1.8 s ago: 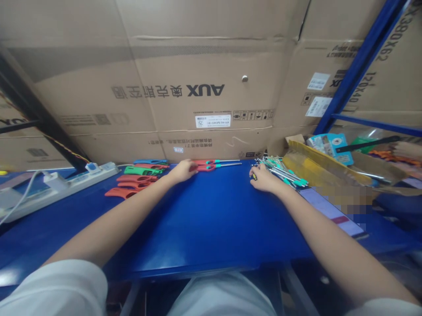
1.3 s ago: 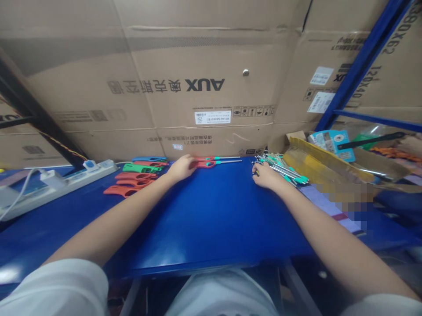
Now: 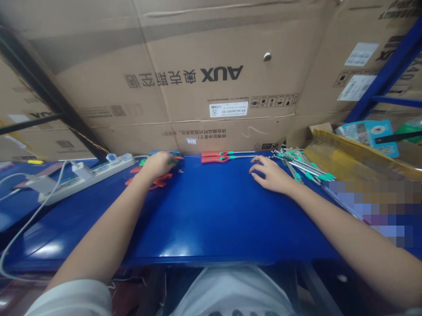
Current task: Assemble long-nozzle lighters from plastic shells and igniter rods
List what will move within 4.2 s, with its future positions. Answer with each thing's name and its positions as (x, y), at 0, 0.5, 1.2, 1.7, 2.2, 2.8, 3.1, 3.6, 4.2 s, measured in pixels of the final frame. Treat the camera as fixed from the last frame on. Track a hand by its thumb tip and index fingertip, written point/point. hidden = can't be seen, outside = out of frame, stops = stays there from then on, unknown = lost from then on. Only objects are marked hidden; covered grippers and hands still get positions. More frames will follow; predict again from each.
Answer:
green plastic shell half: hidden hidden (223, 192) (219, 194) (235, 186) (232, 183) (233, 180) (232, 184) (233, 184)
green plastic shell half: hidden hidden (224, 197) (220, 200) (236, 191) (234, 189) (236, 187) (238, 203) (236, 198)
left hand: (173, 164)/(177, 163) (168, 147)/(172, 146) (238, 199)/(238, 191) (208, 205)/(214, 198) (226, 197)/(232, 186) (227, 196)/(228, 187) (225, 194)/(227, 184) (224, 192)/(224, 184) (223, 196)/(226, 194)
right hand: (253, 174)/(250, 175) (253, 174)/(250, 176) (237, 213)/(237, 193) (236, 211)/(231, 203) (248, 197)/(254, 192) (245, 184)/(250, 187) (252, 175)/(251, 174) (249, 197)/(263, 194) (246, 194)/(246, 192)

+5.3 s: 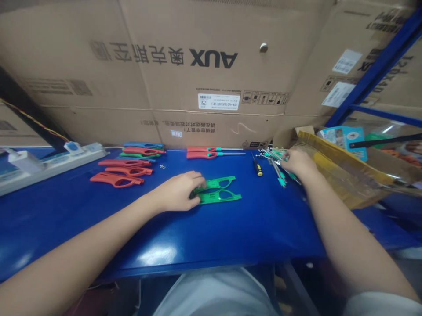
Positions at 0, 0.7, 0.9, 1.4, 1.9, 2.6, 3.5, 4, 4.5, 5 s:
metal igniter rod with wires and teal tip: hidden (287, 149) (284, 148) (259, 158) (241, 170) (237, 182) (231, 187) (227, 193) (223, 187) (223, 184)
left hand: (196, 196)/(205, 191) (191, 194)/(198, 190) (189, 194)/(196, 190) (201, 185)/(205, 176) (216, 192)/(217, 177) (202, 159)/(217, 193) (215, 188)/(211, 208) (217, 184)/(215, 207) (210, 172)/(219, 187) (217, 188)/(218, 183)
right hand: (282, 163)/(281, 160) (281, 152)/(281, 151) (278, 147)/(280, 147) (250, 158)/(252, 157) (238, 172)/(238, 172) (237, 184)/(233, 182) (236, 186)/(232, 190) (230, 192)/(226, 194) (236, 187)/(218, 186) (235, 188)/(221, 185)

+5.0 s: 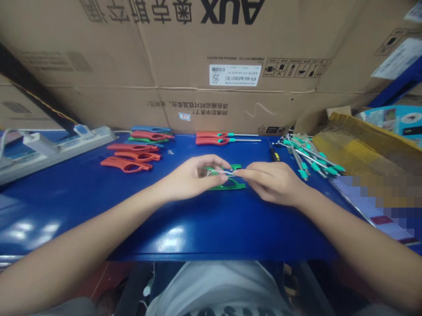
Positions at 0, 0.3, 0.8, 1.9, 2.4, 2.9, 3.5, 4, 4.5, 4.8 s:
metal igniter rod with wires and teal tip: (237, 174) (241, 178) (243, 182) (243, 190) (246, 191) (250, 177) (250, 181) (249, 182) (249, 182) (247, 185)
left hand: (231, 178)/(231, 172) (232, 185)/(233, 175) (232, 187)/(234, 178) (231, 194)/(234, 191) (236, 196)/(236, 190) (226, 164)/(226, 180) (219, 182)/(220, 178) (216, 180)/(220, 179) (216, 183)/(218, 181) (215, 182)/(217, 182)
right hand: (250, 178)/(235, 175) (245, 182)/(235, 177) (240, 188)/(236, 182) (239, 192)/(237, 197) (236, 197)/(245, 200) (246, 178)/(253, 184) (243, 185)/(248, 185) (242, 185)/(250, 184) (242, 185)/(248, 186) (247, 183)/(248, 188)

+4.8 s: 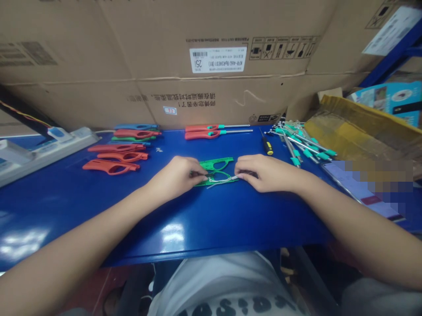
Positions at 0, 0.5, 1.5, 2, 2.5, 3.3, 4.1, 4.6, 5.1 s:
green plastic shell half: (212, 180) (212, 180) (219, 185) (219, 186) (216, 186) (221, 184) stops
metal igniter rod with wires and teal tip: (239, 177) (239, 180) (239, 183) (241, 186) (239, 186) (243, 182) (243, 183) (246, 181) (247, 181)
left hand: (206, 178)/(209, 177) (207, 178)/(209, 177) (218, 188)/(224, 181) (214, 191)/(219, 180) (216, 189)/(224, 184) (217, 190)/(224, 190) (215, 193)/(225, 189) (217, 189)/(221, 191) (215, 186)/(220, 186)
right hand: (239, 176)/(240, 180) (242, 177)/(246, 183) (229, 179)/(231, 181) (232, 176)/(231, 177) (234, 190)/(232, 192) (240, 185)/(234, 188) (243, 188)/(239, 190) (247, 180)/(251, 180) (245, 182)/(250, 181)

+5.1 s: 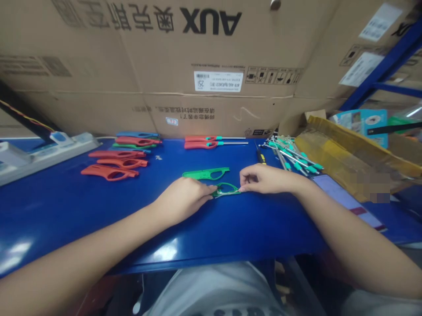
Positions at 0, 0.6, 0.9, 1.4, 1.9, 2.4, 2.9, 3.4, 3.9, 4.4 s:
metal igniter rod with wires and teal tip: (242, 190) (239, 193) (236, 196) (254, 189) stops
small teal plastic trigger: hidden hidden hidden hidden hidden hidden hidden hidden (272, 142) (237, 176)
right hand: (240, 191)/(245, 190) (228, 187)/(233, 185) (231, 187)/(232, 185) (249, 165)/(246, 164) (290, 155)/(286, 150) (280, 150)/(281, 146) (278, 150)/(282, 143) (279, 153)/(280, 149) (267, 144)/(261, 139) (236, 170)/(233, 172)

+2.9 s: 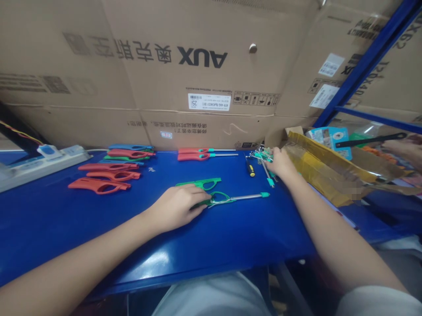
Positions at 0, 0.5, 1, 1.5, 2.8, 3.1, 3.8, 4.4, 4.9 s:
green plastic shell half: (210, 200) (210, 200) (206, 200) (204, 202) (203, 201) (202, 201) (202, 203) stops
small teal plastic trigger: hidden hidden (259, 154) (228, 187) (226, 184) (225, 185) (221, 192) (214, 201) (212, 201)
right hand: (265, 161)/(268, 156) (266, 164)/(267, 160) (255, 156)/(249, 152) (227, 181)/(225, 183) (233, 185)/(234, 188) (230, 189)/(231, 187) (227, 192)/(226, 195) (222, 203)/(221, 204) (222, 203)/(220, 207)

